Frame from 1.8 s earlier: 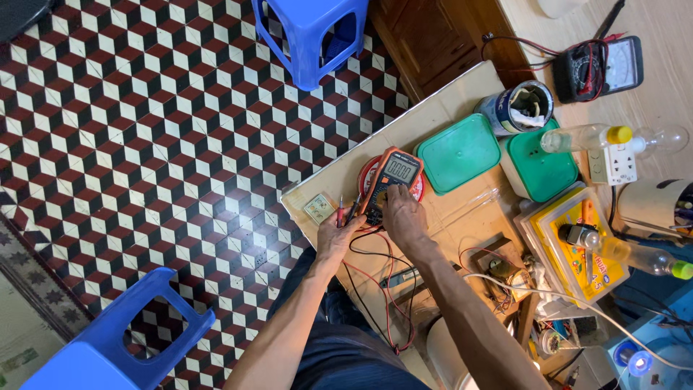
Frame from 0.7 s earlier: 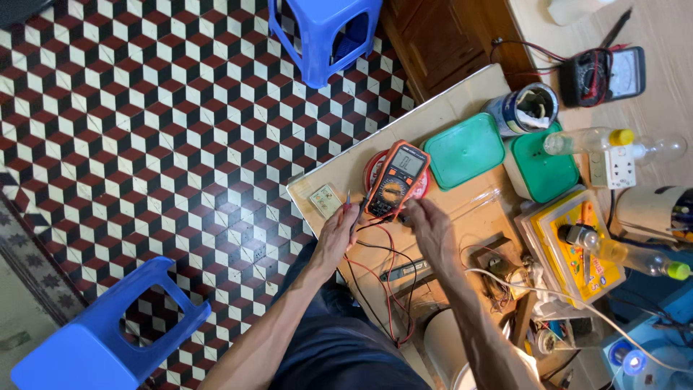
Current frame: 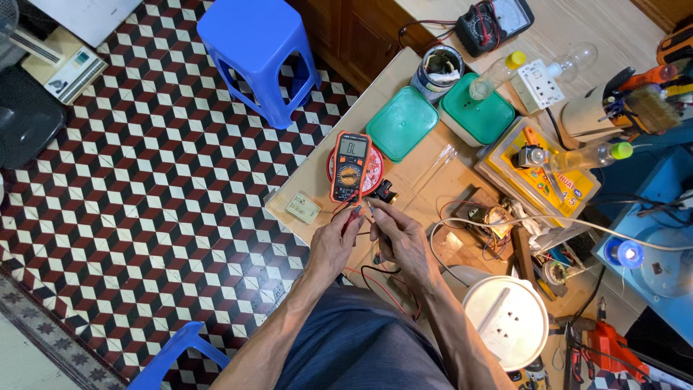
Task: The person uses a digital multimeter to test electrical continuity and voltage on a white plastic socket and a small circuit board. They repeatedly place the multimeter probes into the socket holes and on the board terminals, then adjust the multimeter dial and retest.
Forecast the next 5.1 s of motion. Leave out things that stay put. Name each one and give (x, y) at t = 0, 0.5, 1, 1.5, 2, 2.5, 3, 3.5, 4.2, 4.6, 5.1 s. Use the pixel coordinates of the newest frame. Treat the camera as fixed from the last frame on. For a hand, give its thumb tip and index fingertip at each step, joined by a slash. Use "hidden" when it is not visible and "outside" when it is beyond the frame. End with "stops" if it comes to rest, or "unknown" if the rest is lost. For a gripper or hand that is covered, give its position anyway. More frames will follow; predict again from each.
orange digital multimeter: (350, 168) (350, 168) (350, 168) (345, 161) (347, 155) (345, 157) (343, 152) (345, 156) (345, 154) (345, 158) (349, 161)
red test probe: (351, 219) (355, 225) (356, 228) (362, 230) (367, 230) (366, 225) (368, 233) (360, 239) (362, 241) stops
black test probe: (382, 233) (385, 238) (383, 236) (391, 236) (394, 236) (392, 232) (397, 243) (387, 251) (389, 255) (387, 257) (386, 261)
left hand: (360, 220)/(360, 215) (365, 224)/(364, 219) (365, 227)/(365, 223) (333, 196)/(332, 189) (355, 189)/(351, 187) (350, 191)/(351, 186) (342, 194)/(340, 184) (347, 199)/(346, 194) (352, 199)/(353, 190) (338, 188)/(330, 178) (358, 199)/(327, 170)
right hand: (381, 212)/(370, 203) (382, 218)/(369, 207) (382, 219)/(369, 212) (391, 219)/(381, 212) (396, 222)/(385, 213) (395, 217)/(384, 209) (401, 228)/(392, 218) (394, 237)/(386, 227) (394, 240)/(387, 229) stops

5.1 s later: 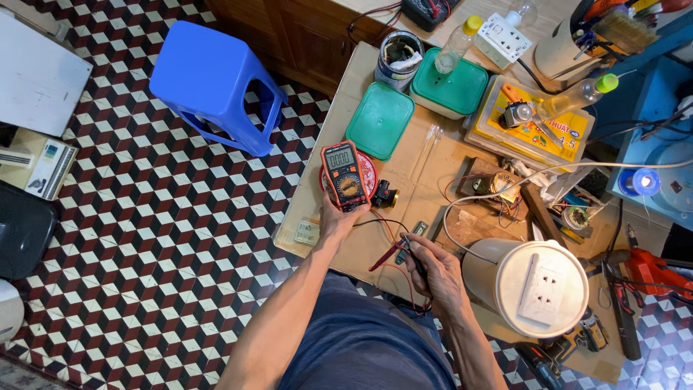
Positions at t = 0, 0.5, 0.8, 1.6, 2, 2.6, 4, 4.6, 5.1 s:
red test probe: (386, 256) (388, 254) (387, 257) (391, 257) (381, 256) (380, 252) (363, 266) (366, 269) (348, 260)
black test probe: (417, 261) (420, 260) (419, 262) (423, 264) (413, 264) (409, 266) (388, 266) (391, 271) (373, 261)
left hand: (366, 208)/(326, 190) (362, 208)/(335, 191) (358, 196)/(326, 187) (331, 196)/(312, 186) (383, 249)/(395, 242) (389, 257)/(393, 240) (368, 256)/(369, 248) (371, 258)/(375, 252) (349, 243)/(356, 243)
right hand: (418, 244)/(406, 235) (421, 243)/(410, 235) (421, 245)/(409, 235) (424, 246)/(412, 235) (414, 247)/(401, 237) (410, 247)/(398, 235) (383, 254)/(379, 256) (385, 256)/(381, 256) (371, 242)/(363, 244)

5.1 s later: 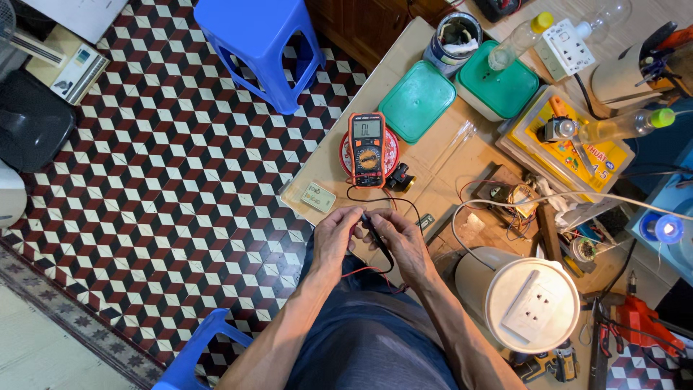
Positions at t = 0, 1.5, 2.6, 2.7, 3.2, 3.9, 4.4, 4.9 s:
red test probe: (352, 227) (337, 230) (336, 236) (337, 234) (349, 241) (421, 289) (509, 346) (525, 310)
black test probe: (376, 235) (357, 236) (355, 241) (355, 240) (372, 249) (456, 312) (513, 349) (628, 385)
left hand: (358, 211)/(364, 213) (347, 214)/(353, 219) (346, 220)/(352, 226) (347, 220)/(353, 225) (360, 221)/(365, 228) (433, 250)/(434, 237) (513, 354)/(540, 339) (540, 320)/(536, 304)
right hand: (380, 216)/(370, 216) (389, 176)/(392, 173) (380, 182)/(384, 172) (390, 190)/(393, 186) (375, 242)/(375, 234) (433, 309)/(428, 310) (503, 352)/(500, 345) outside/(636, 371)

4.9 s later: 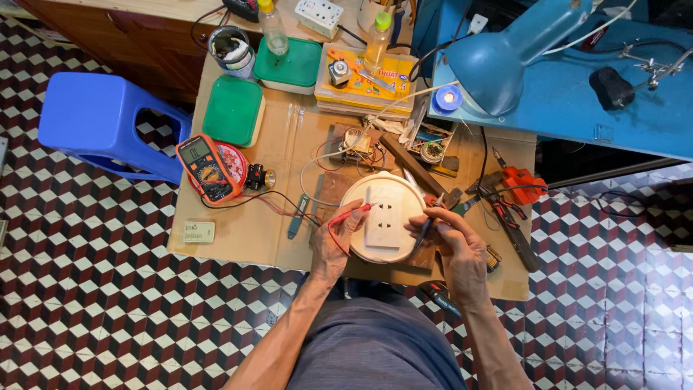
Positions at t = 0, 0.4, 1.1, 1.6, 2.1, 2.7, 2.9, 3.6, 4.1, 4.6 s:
orange digital multimeter: (207, 169) (207, 169) (207, 169) (207, 169) (207, 152) (206, 153) (213, 154) (180, 155) (199, 157) (197, 160)
red test probe: (349, 213) (377, 209) (238, 220) (187, 225) (187, 231) (183, 227) (190, 222) (231, 185) (238, 186) (249, 192)
black test probe: (428, 222) (431, 229) (259, 245) (193, 240) (191, 246) (208, 232) (213, 228) (236, 210) (236, 196) (246, 202)
left hand: (357, 214)/(361, 205) (385, 213)/(387, 204) (237, 234)/(249, 218) (192, 225)/(210, 227) (192, 229)/(208, 233) (186, 226)/(205, 229) (188, 217)/(208, 221) (217, 176)/(234, 179) (210, 166)/(201, 167) (207, 169)/(201, 166)
right hand: (440, 225)/(428, 208) (420, 226)/(433, 212) (272, 253)/(245, 225) (195, 180)/(192, 175) (212, 155)/(213, 153) (210, 159)/(220, 157) (214, 158)/(225, 157) (228, 198)/(230, 205) (238, 200)/(238, 206) (249, 204)/(248, 213)

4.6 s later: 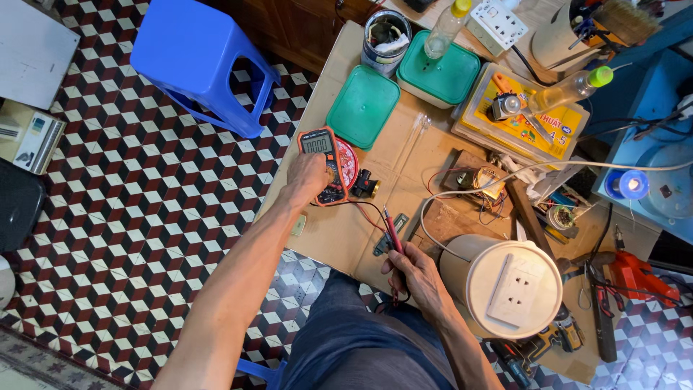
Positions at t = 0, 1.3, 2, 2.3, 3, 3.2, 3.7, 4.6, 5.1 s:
red test probe: (394, 235) (444, 252) (635, 345) (618, 322) (593, 317) (589, 312) (581, 312) (577, 300) (570, 294)
black test probe: (389, 245) (430, 284) (499, 282) (510, 289) (544, 297) (531, 292) (525, 288) (522, 281) (515, 279)
left hand: (328, 176)/(322, 171) (416, 264)/(434, 244) (525, 284)/(523, 275) (535, 295)/(527, 286) (560, 300)/(555, 293) (550, 297)/(543, 289) (547, 293)/(537, 285) (542, 289)/(532, 281) (539, 287)/(528, 280)
right hand: (395, 252)/(386, 256) (437, 266)/(427, 266) (643, 371)/(641, 341) (601, 339)/(608, 323) (586, 315)/(573, 305) (585, 311)/(573, 302) (576, 309)/(568, 301) (571, 294)/(557, 292) (573, 289)/(557, 287)

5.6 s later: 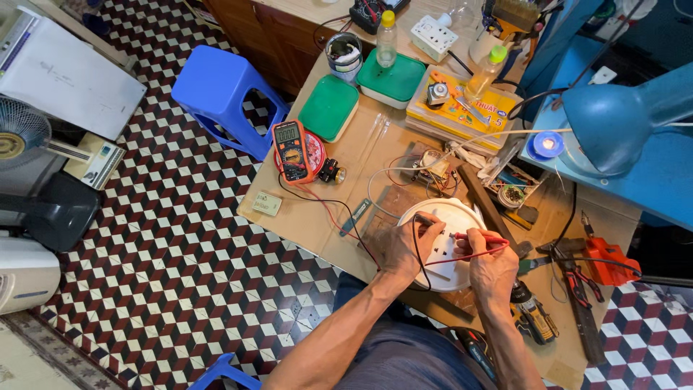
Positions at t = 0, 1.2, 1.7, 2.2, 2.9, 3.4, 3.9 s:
red test probe: (480, 238) (464, 243) (463, 241) (464, 239) (468, 245) (466, 246) (457, 238)
black test probe: (424, 221) (440, 237) (433, 232) (415, 213) (430, 216) (438, 201) (439, 197)
left hand: (441, 225)/(438, 225) (448, 234)/(447, 229) (446, 231)/(443, 226) (434, 220)/(428, 211) (445, 222)/(439, 216) (449, 212)/(438, 210) (447, 210)/(439, 205)
right hand: (474, 229)/(468, 233) (453, 239)/(455, 233) (453, 237)/(454, 233) (454, 237)/(455, 232) (457, 243)/(458, 236) (455, 247)/(458, 237) (446, 235)/(452, 230)

